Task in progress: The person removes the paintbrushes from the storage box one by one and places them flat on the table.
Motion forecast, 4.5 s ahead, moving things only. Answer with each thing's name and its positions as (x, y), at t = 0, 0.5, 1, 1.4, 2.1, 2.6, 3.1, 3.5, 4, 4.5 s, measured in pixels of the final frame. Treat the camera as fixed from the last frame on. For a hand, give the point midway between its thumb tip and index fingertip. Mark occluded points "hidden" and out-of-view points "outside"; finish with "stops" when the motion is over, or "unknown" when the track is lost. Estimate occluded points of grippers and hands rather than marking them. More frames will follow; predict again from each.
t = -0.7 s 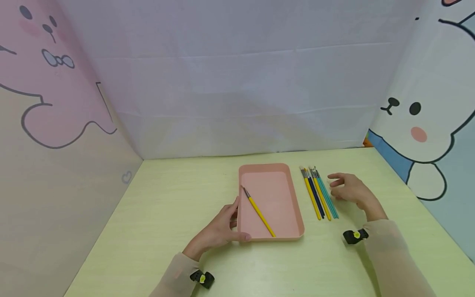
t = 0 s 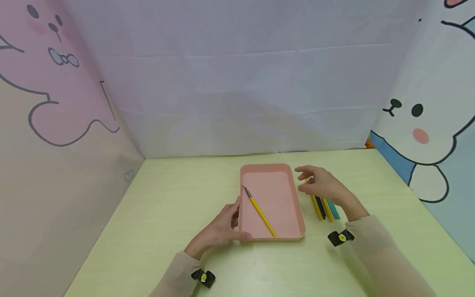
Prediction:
yellow paintbrush: (260, 211) (260, 211) (260, 211) (260, 211) (263, 210) (269, 198) (285, 185) (304, 180) (328, 182) (335, 185)
right hand: (295, 178) (265, 193) (257, 207) (256, 208) (258, 205) (264, 193) (280, 177) (299, 173) (325, 174) (333, 178)

